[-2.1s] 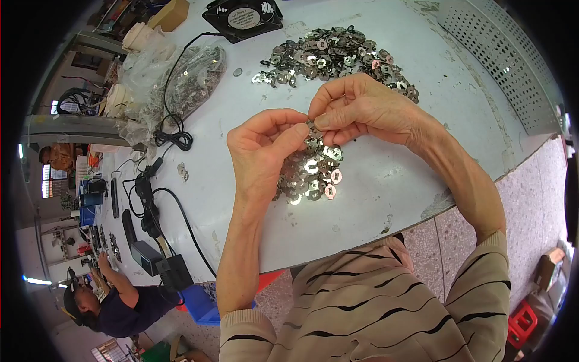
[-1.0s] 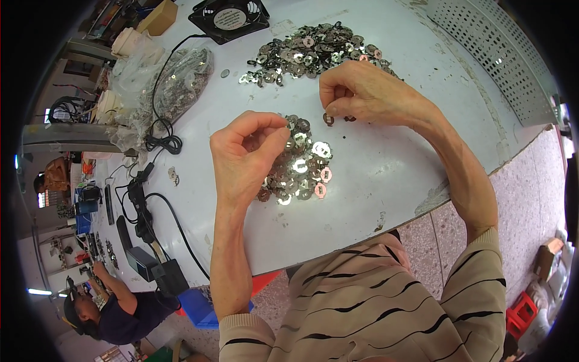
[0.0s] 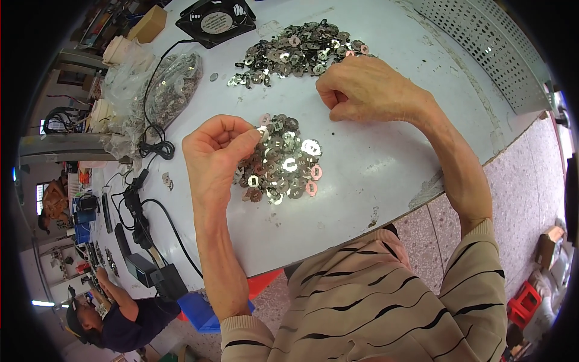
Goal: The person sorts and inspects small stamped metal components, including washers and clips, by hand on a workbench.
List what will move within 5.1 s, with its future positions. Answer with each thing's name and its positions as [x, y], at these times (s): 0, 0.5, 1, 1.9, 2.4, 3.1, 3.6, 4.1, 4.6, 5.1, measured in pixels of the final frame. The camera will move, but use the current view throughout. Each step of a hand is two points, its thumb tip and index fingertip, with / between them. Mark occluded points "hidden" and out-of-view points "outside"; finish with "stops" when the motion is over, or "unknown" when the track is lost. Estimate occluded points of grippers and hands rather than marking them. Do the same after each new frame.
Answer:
small round metal washer: [310, 116] [293, 118] [286, 123] [265, 122] hidden hidden hidden hidden hidden hidden
slotted round metal washer: hidden hidden hidden hidden [331, 98] [318, 109] [292, 122] [289, 126] [281, 128] [284, 130]
left hand: [254, 133]/[252, 128] [259, 138]/[260, 130] [284, 133]/[280, 124] [257, 122]/[268, 127] [265, 171]/[263, 171] [272, 146]/[272, 139] [286, 136]/[283, 129] [284, 134]/[280, 124] [281, 135]/[277, 124] [280, 138]/[277, 125]
right hand: [341, 110]/[349, 102] [303, 120]/[313, 120] [294, 114]/[293, 119] [368, 103]/[363, 89] [342, 89]/[338, 80] [332, 107]/[338, 104] [307, 130]/[307, 125] [300, 137]/[302, 128] [282, 126]/[298, 134] [282, 119]/[293, 132]

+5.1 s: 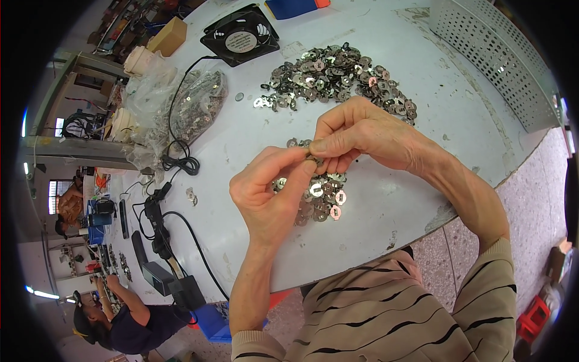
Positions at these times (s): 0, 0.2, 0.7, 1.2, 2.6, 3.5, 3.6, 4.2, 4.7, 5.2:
small dark metal clip: hidden hidden hidden hidden hidden [292, 143] [279, 145] hidden hidden hidden
small round metal washer: hidden hidden hidden hidden hidden hidden hidden [352, 120] [336, 128] [317, 138]
left hand: [308, 165]/[306, 153] [310, 166]/[305, 153] [307, 171]/[301, 152] [306, 161]/[303, 145] [308, 164]/[304, 145] [294, 157]/[290, 137] [283, 157]/[279, 137] [284, 168]/[284, 157] [285, 160]/[285, 151] [304, 159]/[299, 140]
right hand: [312, 148]/[321, 160] [313, 149]/[322, 161] [313, 151]/[319, 166] [314, 148]/[317, 161] [311, 144]/[319, 157] [316, 147]/[320, 155] [316, 153]/[323, 162] [361, 114]/[363, 109] [354, 114]/[361, 112] [322, 134]/[326, 135]

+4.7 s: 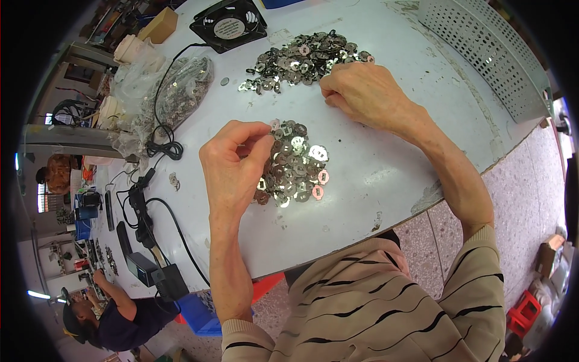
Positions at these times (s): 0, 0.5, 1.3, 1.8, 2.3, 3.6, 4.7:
small round metal washer: [319, 109] [299, 118] [286, 130] hidden hidden hidden hidden
small round metal washer: hidden hidden hidden hidden [339, 110] [278, 122] hidden
left hand: [266, 140]/[267, 131] [285, 138]/[281, 119] [276, 130]/[282, 120] [266, 151]/[272, 143] [278, 152]/[278, 148] [270, 128]/[275, 127] [270, 166]/[270, 165]
right hand: [338, 97]/[345, 96] [304, 113]/[308, 115] [298, 125]/[295, 127] [362, 102]/[366, 91] [349, 100]/[352, 99] [350, 127]/[348, 114] [345, 128]/[345, 122]

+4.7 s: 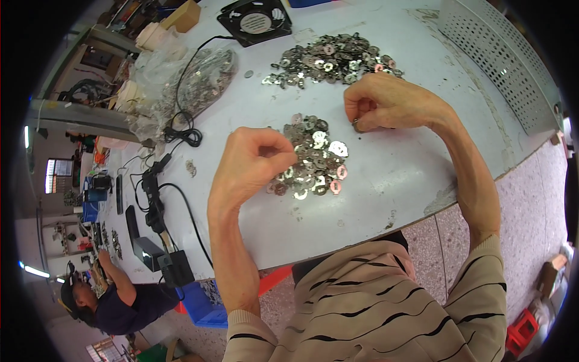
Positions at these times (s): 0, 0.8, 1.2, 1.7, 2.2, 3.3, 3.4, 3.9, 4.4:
small round metal washer: [357, 125] [338, 116] [330, 119] [318, 120] hidden hidden hidden hidden hidden
small round metal washer: hidden [356, 130] [356, 130] [356, 130] [356, 130] [329, 132] [326, 131] hidden hidden
small round metal washer: hidden hidden hidden hidden hidden hidden hidden [382, 122] [349, 119]
left hand: [291, 158]/[290, 156] [322, 142]/[322, 132] [323, 137]/[324, 130] [315, 134]/[314, 128] [282, 126]/[286, 129] [322, 141]/[323, 131] [321, 141]/[321, 132] [297, 135]/[296, 130] [289, 163]/[287, 160]
right hand: [366, 127]/[366, 121] [339, 115]/[339, 112] [331, 116]/[325, 110] [331, 125]/[323, 113] [355, 121]/[353, 111] [336, 128]/[326, 130] [335, 128]/[327, 130] [395, 121]/[394, 106] [360, 122]/[367, 122]

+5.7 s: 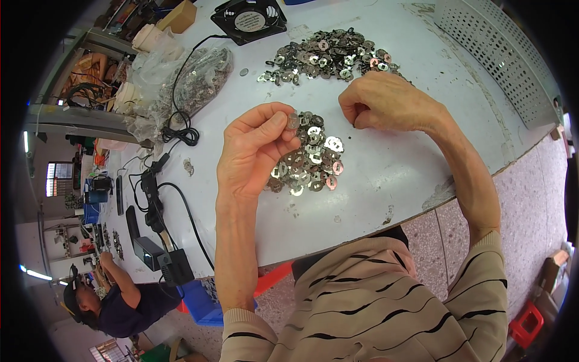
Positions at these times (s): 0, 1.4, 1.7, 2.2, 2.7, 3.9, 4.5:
small round metal washer: hidden [338, 120] [327, 125] [302, 118] hidden hidden hidden
small round metal washer: hidden hidden hidden hidden [350, 122] [306, 118] [294, 116]
left hand: [278, 115]/[289, 111] [296, 150]/[302, 137] [321, 137]/[323, 123] [294, 116]/[298, 114] [298, 133]/[297, 133] [306, 123]/[306, 122] [280, 115]/[289, 119]
right hand: [368, 124]/[363, 118] [335, 113]/[337, 112] [330, 120]/[321, 122] [372, 119]/[363, 107] [354, 116]/[359, 113] [362, 80]/[357, 76] [361, 82]/[353, 77]

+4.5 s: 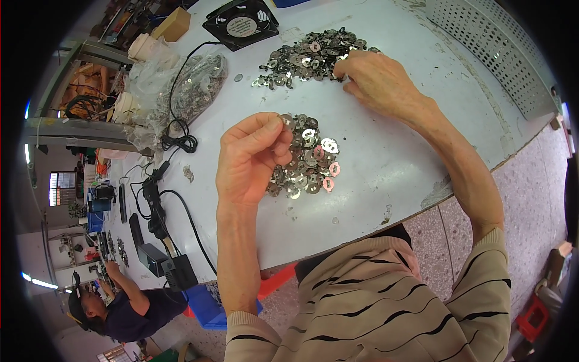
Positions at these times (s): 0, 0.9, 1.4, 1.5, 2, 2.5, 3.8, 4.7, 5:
small round metal washer: hidden [329, 107] [327, 109] [325, 110] [304, 127] [297, 122] hidden hidden hidden
left hand: [272, 121]/[281, 124] [286, 153]/[282, 155] [288, 142]/[287, 144] [292, 141]/[290, 141] [298, 128]/[297, 116] [284, 125]/[290, 118] [284, 145]/[286, 141] [287, 145]/[288, 140] [290, 145]/[292, 139]
right hand: [353, 82]/[346, 78] [351, 102]/[352, 98] [338, 108]/[338, 103] [337, 108]/[336, 103] [320, 133]/[313, 121] [324, 124]/[310, 111] [354, 111]/[353, 104] [350, 108]/[350, 104] [346, 110]/[350, 109]

